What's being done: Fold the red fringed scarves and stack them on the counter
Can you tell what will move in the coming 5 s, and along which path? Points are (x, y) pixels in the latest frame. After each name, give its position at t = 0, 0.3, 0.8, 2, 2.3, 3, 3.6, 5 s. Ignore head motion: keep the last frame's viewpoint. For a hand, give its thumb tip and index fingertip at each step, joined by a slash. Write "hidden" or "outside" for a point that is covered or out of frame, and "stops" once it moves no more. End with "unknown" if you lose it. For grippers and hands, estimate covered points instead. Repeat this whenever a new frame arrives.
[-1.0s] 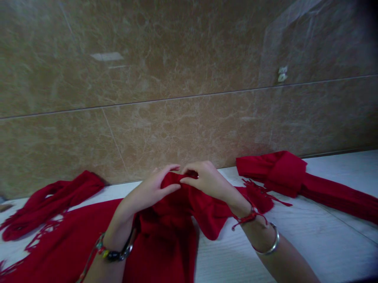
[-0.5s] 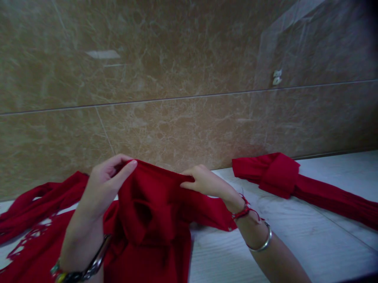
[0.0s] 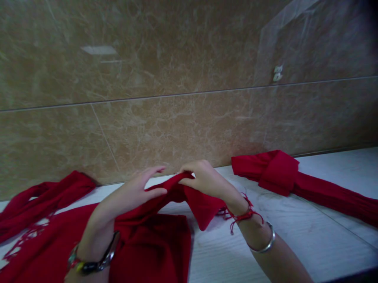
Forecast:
red fringed scarf: (158, 200) (157, 195) (155, 184) (177, 223) (180, 227) (175, 248) (166, 246) (170, 222)
left hand: (159, 184)/(160, 172) (135, 163)/(135, 163) (136, 174)/(132, 175) (140, 170)/(139, 175) (147, 183)/(145, 188) (164, 211)/(164, 198) (165, 232)/(165, 212) (239, 238)/(234, 216)
right hand: (180, 179)/(179, 181) (186, 181)/(187, 181) (215, 146)/(210, 146) (232, 157)/(230, 158) (224, 170)/(221, 170) (221, 194)/(217, 186) (247, 214)/(239, 199) (266, 219)/(255, 208)

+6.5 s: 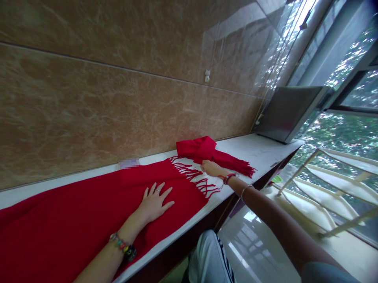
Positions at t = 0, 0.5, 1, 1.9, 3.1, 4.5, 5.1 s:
red fringed scarf: (103, 216) (105, 211) (110, 207) (113, 209) (113, 205) (113, 206) (115, 203)
left hand: (173, 200)/(171, 187) (171, 201)/(168, 187) (170, 179)/(168, 174) unknown
right hand: (195, 174)/(193, 171) (194, 177)/(189, 173) (180, 175)/(178, 167) (167, 164)/(165, 162) unknown

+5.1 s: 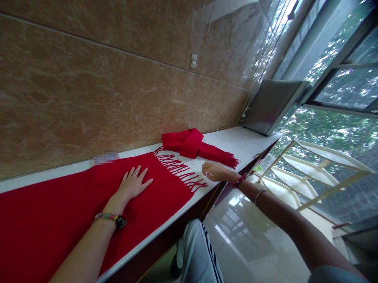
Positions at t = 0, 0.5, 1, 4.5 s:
red fringed scarf: (86, 204) (83, 206) (70, 218) (45, 224)
right hand: (206, 175)/(204, 179) (208, 175)/(207, 178) (181, 196)/(172, 184) (153, 158)/(152, 157)

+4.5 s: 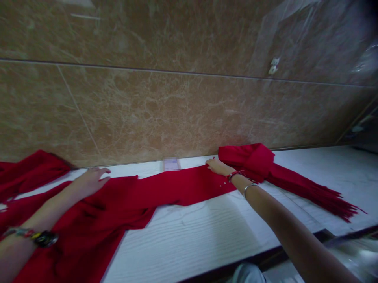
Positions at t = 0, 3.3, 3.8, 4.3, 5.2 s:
red fringed scarf: (136, 200) (133, 206) (144, 214) (150, 207) (159, 202)
right hand: (209, 167)/(207, 166) (258, 189)/(253, 192) (260, 198)/(252, 200) (262, 201)/(256, 197) (271, 193)/(266, 187)

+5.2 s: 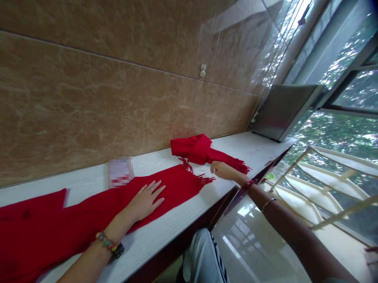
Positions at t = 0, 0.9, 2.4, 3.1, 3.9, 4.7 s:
red fringed scarf: (100, 214) (86, 220) (108, 207) (96, 217) stops
left hand: (163, 199)/(165, 187) (161, 200)/(163, 188) (144, 160)/(143, 164) (174, 190)/(170, 179) (174, 207)/(169, 186) (166, 194)/(173, 191)
right hand: (207, 172)/(204, 169) (179, 172)/(173, 168) (167, 165)/(162, 168) (177, 176)/(173, 173) (179, 188)/(179, 181) (194, 190)/(188, 183)

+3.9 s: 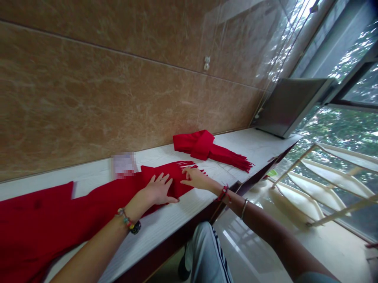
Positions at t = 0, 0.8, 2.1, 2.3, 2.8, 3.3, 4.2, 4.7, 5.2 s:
red fringed scarf: (100, 208) (100, 209) (107, 210) (106, 210) (108, 209) (107, 209) stops
left hand: (177, 201)/(172, 180) (169, 188)/(176, 185) (184, 197)/(191, 187) (187, 202)/(192, 191) (184, 192)/(184, 181) (179, 188)/(178, 179) (178, 188)/(174, 176) unknown
right hand: (182, 182)/(182, 175) (197, 185)/(191, 177) (213, 182)/(208, 180) (212, 182)/(208, 183) (199, 172)/(194, 171) (191, 168)/(186, 168) (206, 167)/(205, 171) unknown

